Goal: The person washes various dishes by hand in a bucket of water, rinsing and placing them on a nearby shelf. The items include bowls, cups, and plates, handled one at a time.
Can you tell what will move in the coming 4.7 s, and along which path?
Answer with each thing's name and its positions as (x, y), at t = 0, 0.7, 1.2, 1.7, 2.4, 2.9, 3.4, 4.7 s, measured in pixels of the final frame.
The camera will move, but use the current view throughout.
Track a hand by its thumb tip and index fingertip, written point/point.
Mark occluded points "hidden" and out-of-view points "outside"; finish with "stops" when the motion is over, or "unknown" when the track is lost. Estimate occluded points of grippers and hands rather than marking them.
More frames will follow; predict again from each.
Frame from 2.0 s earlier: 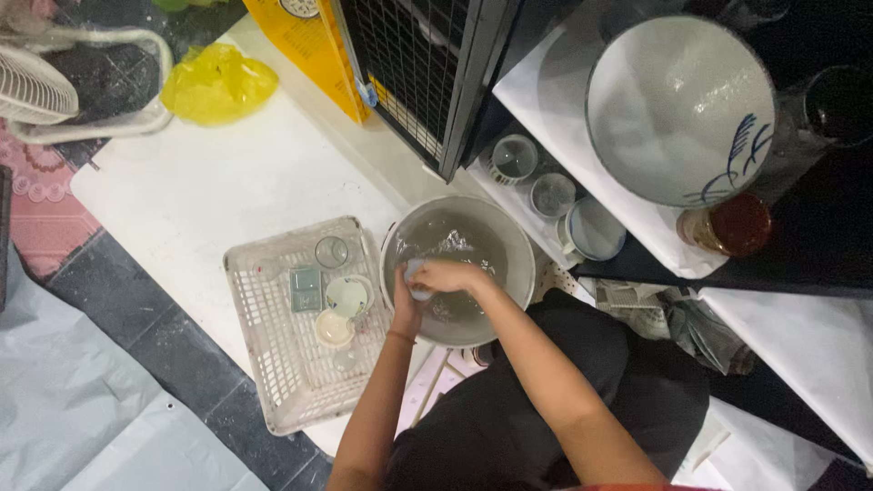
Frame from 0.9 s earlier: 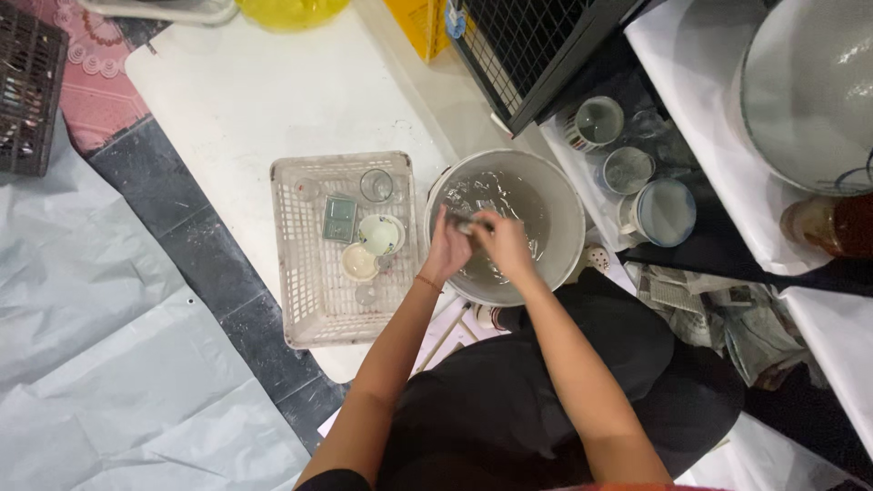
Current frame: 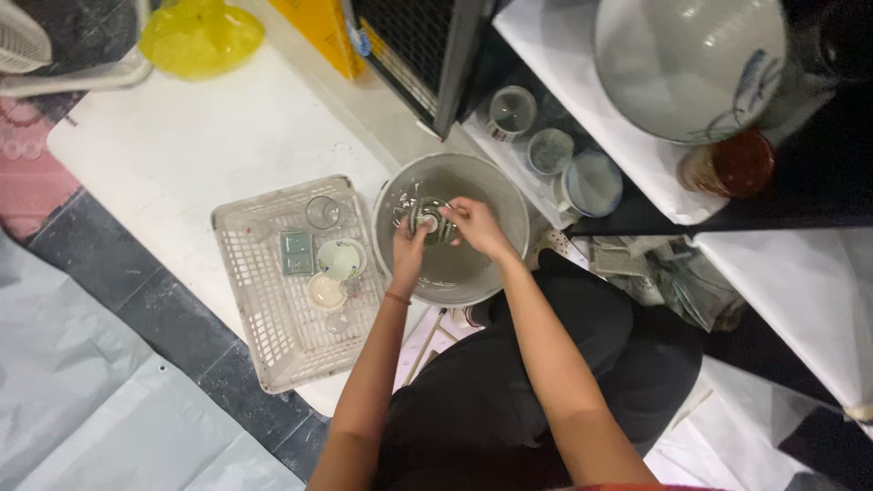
dark striped ceramic lid with white inside: (430, 221) (431, 228) (429, 233) (436, 219) (436, 207) (436, 211) (684, 72) (659, 68)
left hand: (428, 221)/(425, 211) (432, 231)/(431, 219) (400, 226)/(410, 212) (409, 217)/(423, 208) (405, 216)/(421, 211) (403, 213)/(424, 210) (474, 187)/(497, 172) (528, 205)/(540, 187)
right hand: (442, 210)/(443, 214) (443, 212)/(451, 217) (445, 234)/(452, 228) (448, 226)/(458, 220) (451, 238)/(451, 230) (445, 243)/(447, 235) (672, 131)/(693, 123) (564, 211)/(570, 196)

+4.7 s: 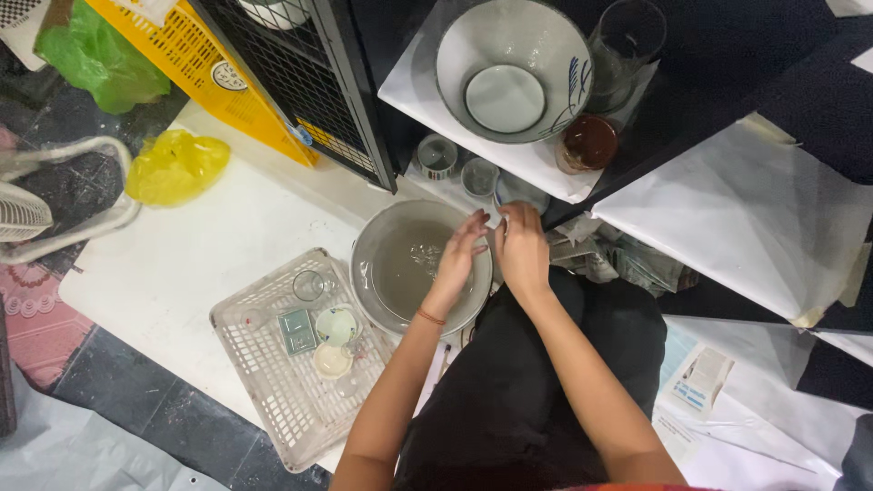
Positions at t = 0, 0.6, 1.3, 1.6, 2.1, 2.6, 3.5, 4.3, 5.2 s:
blue and white ceramic lid with blue inner rim: (520, 195) (514, 197) (397, 283) (405, 281) (412, 266) (415, 256) (387, 275) (397, 271) (397, 268)
left hand: (473, 228)/(483, 210) (486, 221)/(500, 209) (396, 284)/(394, 278) (403, 279)/(396, 275) (388, 258)/(415, 251) (383, 256)/(411, 248) (359, 270)/(380, 266) (365, 266)/(398, 255) (370, 269)/(395, 256)
right hand: (503, 225)/(504, 210) (508, 213)/(511, 182) (418, 246)/(417, 256) (440, 252)/(447, 260) (410, 259)/(404, 248) (439, 298)/(406, 272) (448, 263)/(455, 267) (419, 301)/(395, 276) (409, 281)/(402, 276)

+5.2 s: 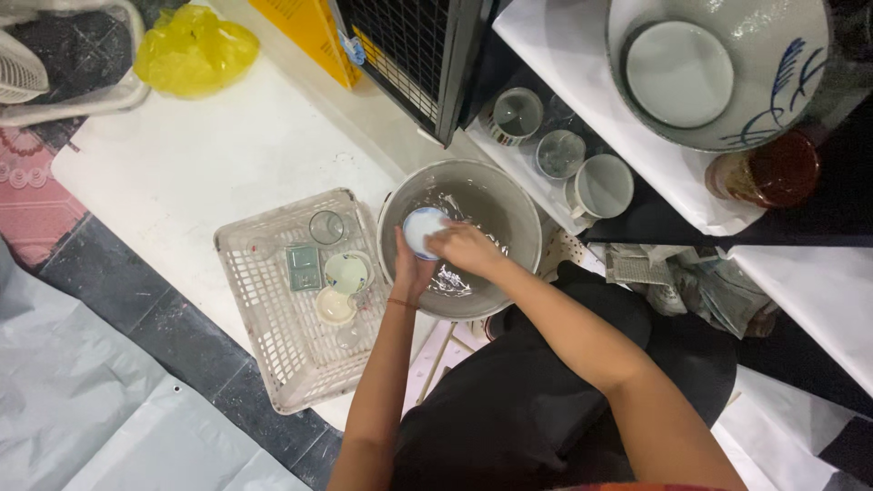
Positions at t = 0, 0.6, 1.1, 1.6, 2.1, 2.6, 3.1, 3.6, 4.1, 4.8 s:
left hand: (398, 228)/(425, 218) (415, 225)/(422, 215) (409, 234)/(409, 228) (422, 229)/(429, 223) (403, 220)/(423, 212) (415, 224)/(420, 216) (411, 233)/(413, 226) (421, 234)/(420, 229) (409, 228)/(421, 221) (411, 231)/(422, 227)
right hand: (440, 250)/(433, 243) (439, 207)/(443, 208) (462, 243)/(455, 255) (432, 231)/(432, 198) (421, 231)/(421, 191) (429, 225)/(436, 192) (483, 228)/(492, 235) (439, 209)/(426, 216) (485, 246)/(489, 251) (481, 202)/(487, 208)

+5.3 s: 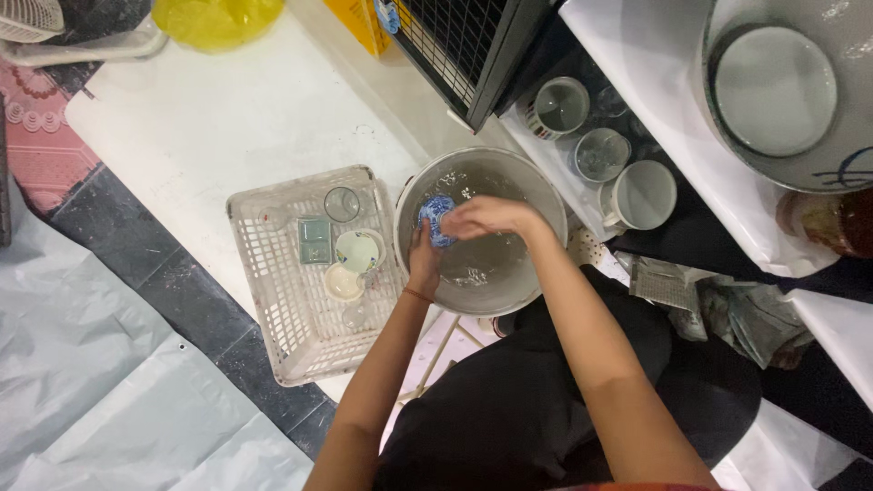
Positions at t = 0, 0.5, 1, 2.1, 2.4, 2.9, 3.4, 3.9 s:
blue and white ceramic lid with blue inner rim: (441, 221) (458, 217) (460, 212) (482, 213) (576, 207) (740, 82) (743, 78) (760, 75)
left hand: (423, 222)/(426, 221) (438, 218)/(447, 213) (435, 218)/(448, 207) (477, 244)/(486, 231) (550, 261)/(583, 247) (689, 134)/(745, 113) (709, 149)/(726, 121) (697, 264)/(744, 247)
right hand: (458, 219)/(447, 223) (461, 219)/(465, 192) (465, 213)/(463, 182) (497, 220)/(506, 217) (478, 208)/(480, 177) (466, 226)/(474, 216) (463, 222)/(476, 206) (497, 214)/(491, 189)

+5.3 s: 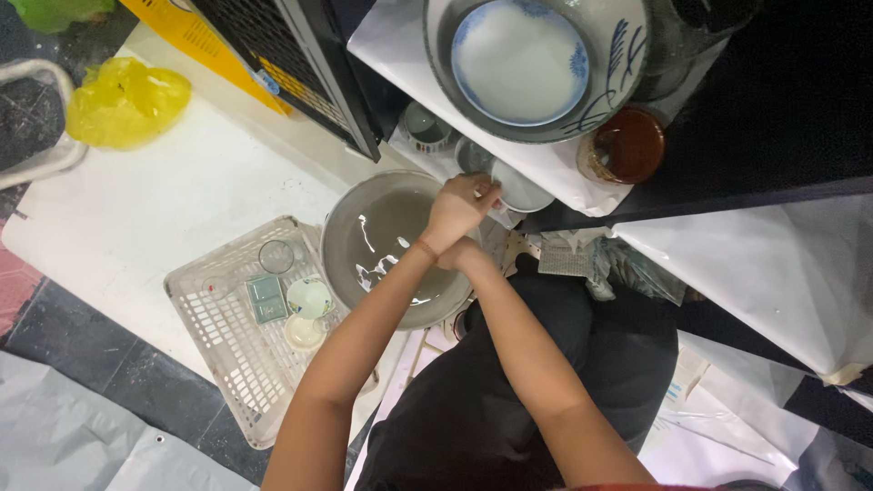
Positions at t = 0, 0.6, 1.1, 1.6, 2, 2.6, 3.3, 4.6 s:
small blue floral ceramic lid with white inside: (522, 185) (382, 231) (409, 257) (413, 245) (388, 230) (402, 236) (402, 240) (385, 238)
left hand: (498, 186)/(491, 194) (375, 248)/(372, 235) (393, 253)/(394, 253) (401, 229)/(410, 239) (360, 222)/(386, 215) (376, 230)/(402, 229) (378, 233)/(402, 231) (375, 241)/(380, 241)
right hand: (426, 258)/(428, 240) (435, 230)/(440, 235) (432, 245)/(432, 256) (426, 241)/(426, 231) (406, 224)/(404, 208) (411, 288)/(381, 250) (406, 256)/(380, 235) (395, 214)/(388, 227)

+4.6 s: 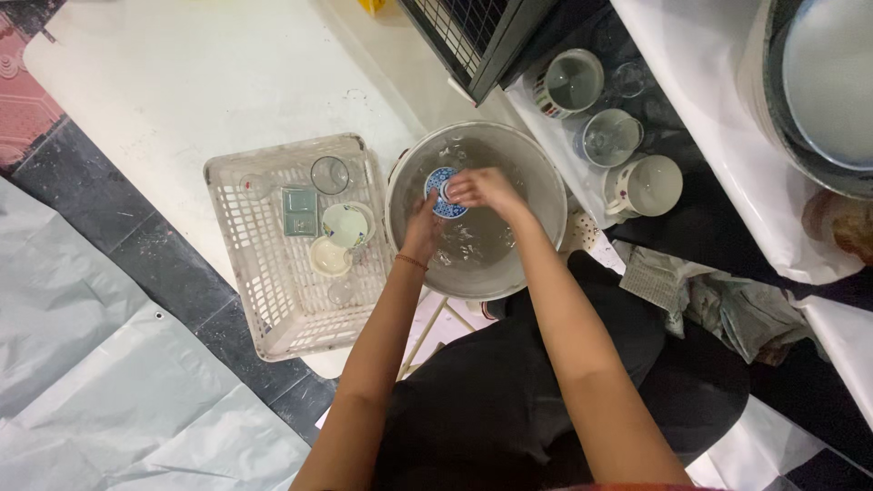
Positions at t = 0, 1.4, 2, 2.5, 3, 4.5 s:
small blue floral ceramic lid with white inside: (446, 192) (442, 200) (449, 197) (442, 193) (451, 185) (464, 187)
left hand: (433, 193)/(436, 192) (423, 194)/(426, 194) (426, 195)/(432, 195) (426, 197)/(432, 194) (437, 192)/(438, 189) (445, 181)/(458, 180)
right hand: (468, 172)/(455, 183) (489, 201)/(476, 216) (508, 193)/(511, 197) (459, 182)/(450, 176) (479, 201)/(463, 186) (471, 182)/(475, 186)

